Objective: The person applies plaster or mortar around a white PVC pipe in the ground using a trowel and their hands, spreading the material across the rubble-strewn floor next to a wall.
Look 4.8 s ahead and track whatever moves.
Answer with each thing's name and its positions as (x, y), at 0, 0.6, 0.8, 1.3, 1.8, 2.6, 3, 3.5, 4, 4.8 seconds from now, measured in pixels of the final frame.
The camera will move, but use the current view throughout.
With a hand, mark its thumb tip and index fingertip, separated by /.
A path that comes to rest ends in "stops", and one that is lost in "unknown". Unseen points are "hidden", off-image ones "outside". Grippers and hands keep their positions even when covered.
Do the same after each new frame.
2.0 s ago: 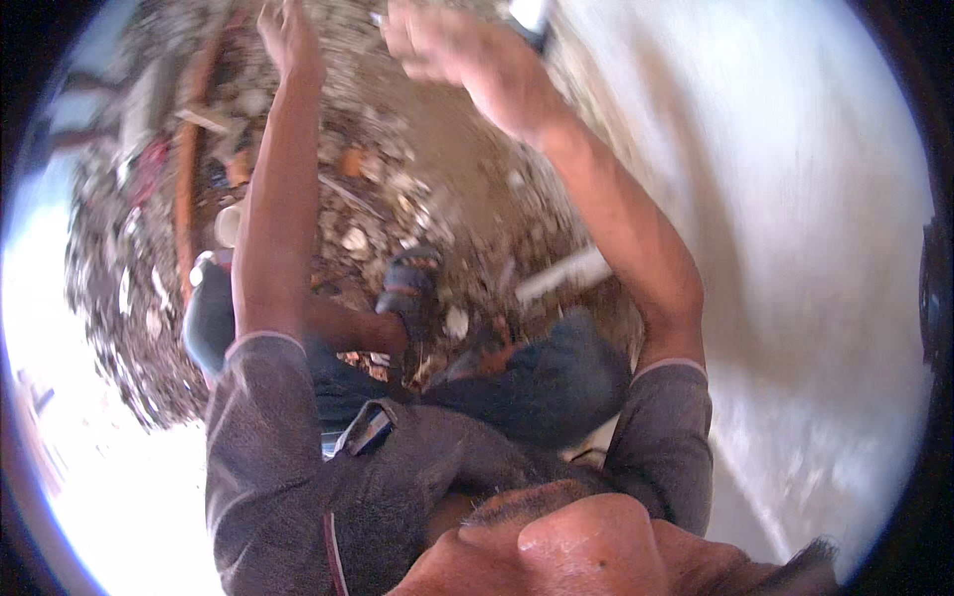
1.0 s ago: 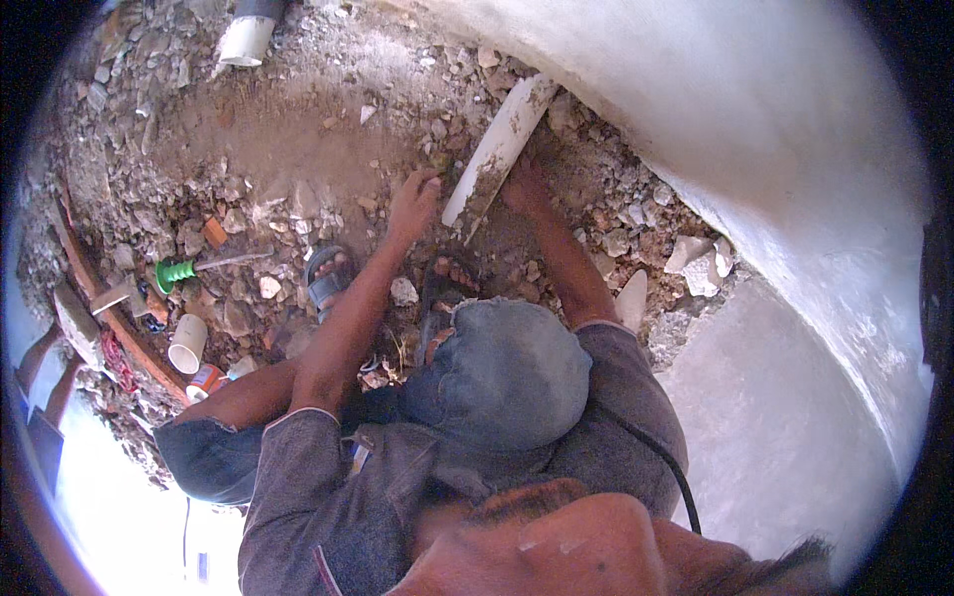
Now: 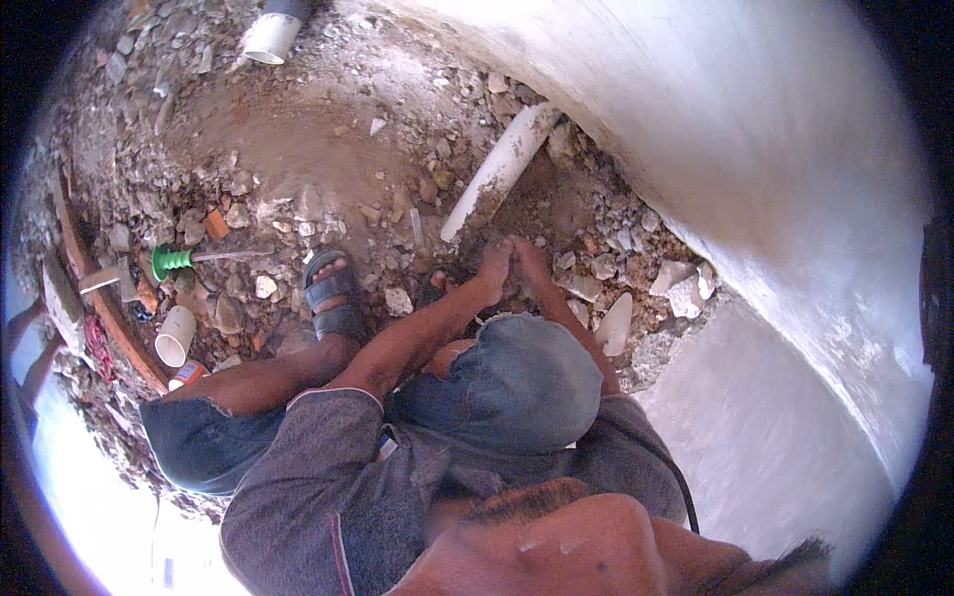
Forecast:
pointed metal trowel with wooden handle: (614, 326) (614, 326) (614, 326) (614, 326) (614, 326) (630, 324) (532, 218) (526, 213) (552, 229) (590, 267)
left hand: (510, 241)/(506, 246) (94, 178)/(110, 177) (241, 161)/(230, 161) (357, 190)/(346, 181) (373, 204)/(362, 188) (378, 188)/(373, 178) (380, 183)/(376, 174) (375, 182)/(368, 176) (351, 143)/(362, 118) (399, 220)/(406, 194)
right hand: (515, 242)/(505, 241) (115, 85)/(138, 55) (359, 132)/(367, 104) (435, 165)/(443, 155) (518, 216)/(520, 203) (597, 341)/(613, 335) (518, 235)/(526, 221) (550, 251)/(549, 247) (540, 261)/(542, 258) (608, 320)/(614, 314)

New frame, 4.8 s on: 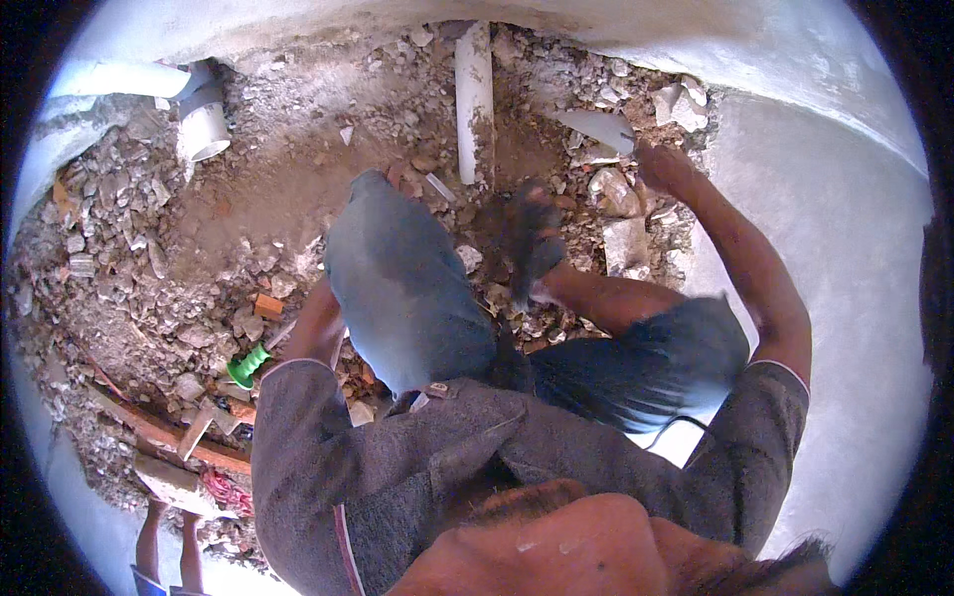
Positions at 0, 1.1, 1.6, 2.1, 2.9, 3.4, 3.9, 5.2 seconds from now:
pointed metal trowel with wooden handle: (604, 131) (429, 182) (444, 125) (433, 128) (438, 151) (409, 145) (431, 149) (426, 179)
left hand: (420, 193)/(411, 169) (364, 152)/(349, 143) (341, 156)/(320, 146) (348, 149)/(320, 132) (358, 133)/(336, 115) (364, 129)/(343, 110) (357, 157)/(348, 140) (393, 142)/(387, 141)
right hand: (644, 170)/(644, 162) (422, 170)/(450, 156) (429, 166)/(438, 156) (413, 171)/(416, 162) (404, 199)/(414, 183) (419, 197)/(430, 181) (434, 196)/(441, 184) (446, 203)/(444, 187)

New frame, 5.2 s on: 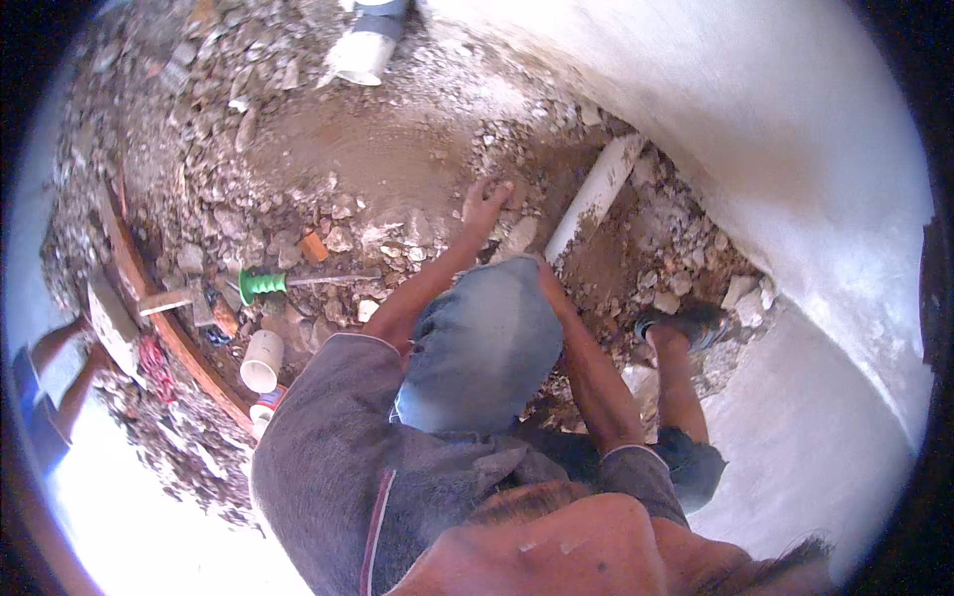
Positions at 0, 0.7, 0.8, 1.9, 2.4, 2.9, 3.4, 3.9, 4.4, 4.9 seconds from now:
pointed metal trowel with wooden handle: (517, 238) (129, 108) (150, 84) (537, 210) (550, 207) (496, 181) (391, 139) (214, 96) (551, 206) (559, 207)
left hand: (507, 187)/(500, 181) (72, 238)/(80, 229) (85, 231)/(89, 228) (509, 167)/(504, 148) (497, 178)/(491, 154) (523, 196)/(508, 183) (481, 176)/(470, 166) (131, 229)/(125, 225) (483, 187)/(474, 157) (494, 173)/(491, 141)
right hand: (518, 268)/(522, 252) (161, 165)/(180, 147) (201, 150)/(222, 126) (520, 239)/(536, 218) (519, 244)/(540, 234) (501, 266)/(506, 258) (497, 281)/(500, 274) (284, 192)/(293, 140) (504, 247)/(515, 234) (502, 255)/(515, 246)

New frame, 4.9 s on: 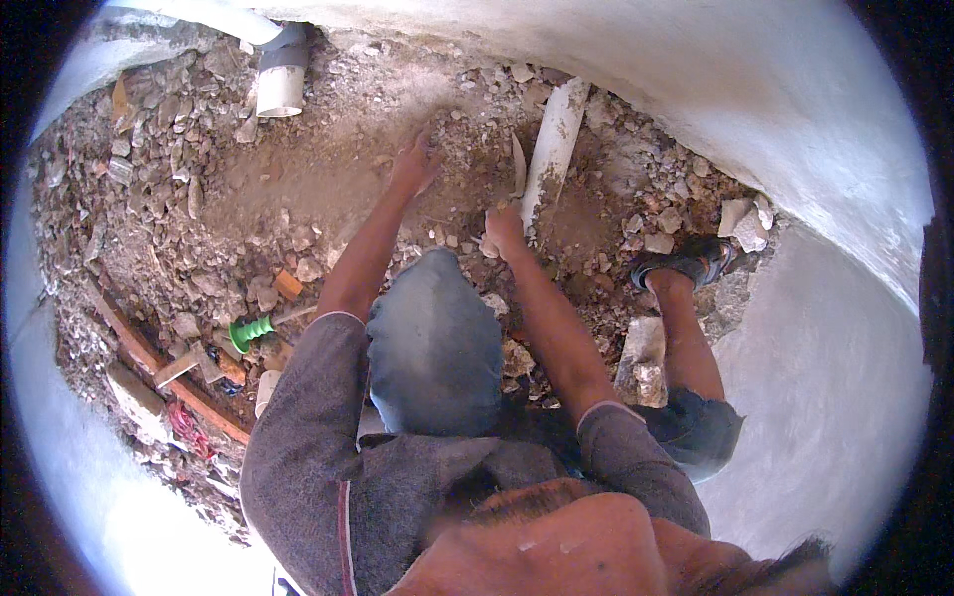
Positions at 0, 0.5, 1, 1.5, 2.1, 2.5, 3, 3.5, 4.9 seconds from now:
pointed metal trowel with wooden handle: (517, 170) (479, 189) (490, 188) (344, 214) (85, 314) (438, 163) (517, 163) (476, 191) (314, 225)
left hand: (439, 156)/(426, 126) (448, 163)/(443, 146) (457, 171)/(445, 150) (498, 186)/(484, 170) (70, 375)/(73, 380) (320, 209)/(299, 199) (412, 186)/(400, 169) (425, 162)/(415, 140) (285, 186)/(271, 187)
right hand: (472, 236)/(483, 222) (471, 245)/(484, 220) (479, 237)/(489, 211) (496, 261)/(495, 255) (130, 330)/(134, 300) (446, 227)/(455, 209) (461, 201)/(469, 202) (464, 249)/(465, 236) (328, 286)/(322, 269)

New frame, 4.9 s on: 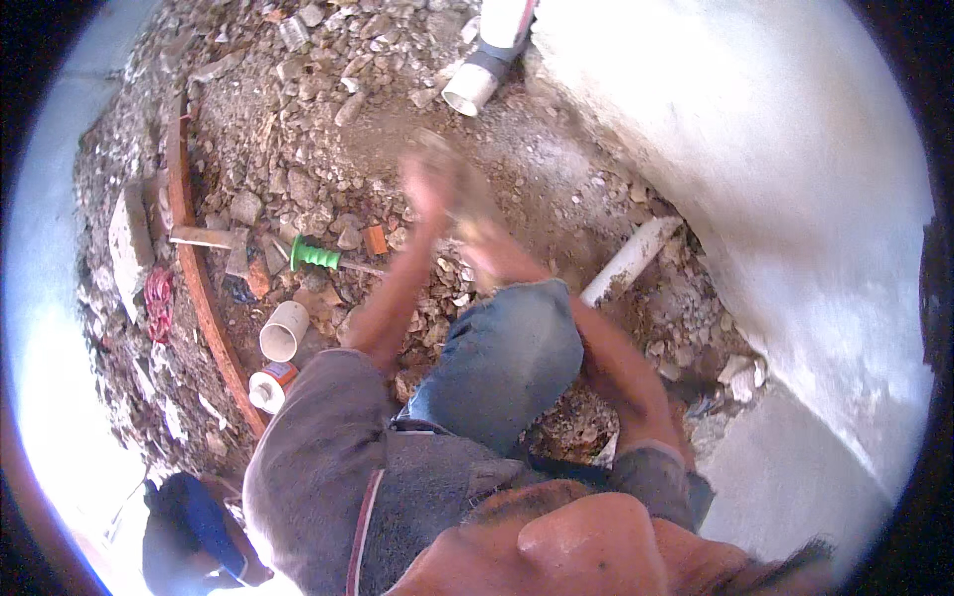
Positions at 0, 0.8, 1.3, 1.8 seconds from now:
pointed metal trowel with wooden handle: (470, 204) (665, 291) (645, 298) (738, 370)
left hand: (442, 161)/(426, 153) (560, 278)/(564, 267) (536, 263)/(534, 257) (511, 263)/(508, 251)
right hand: (451, 257)/(447, 243) (654, 332)/(666, 313) (639, 346)/(650, 329) (719, 428)/(734, 416)

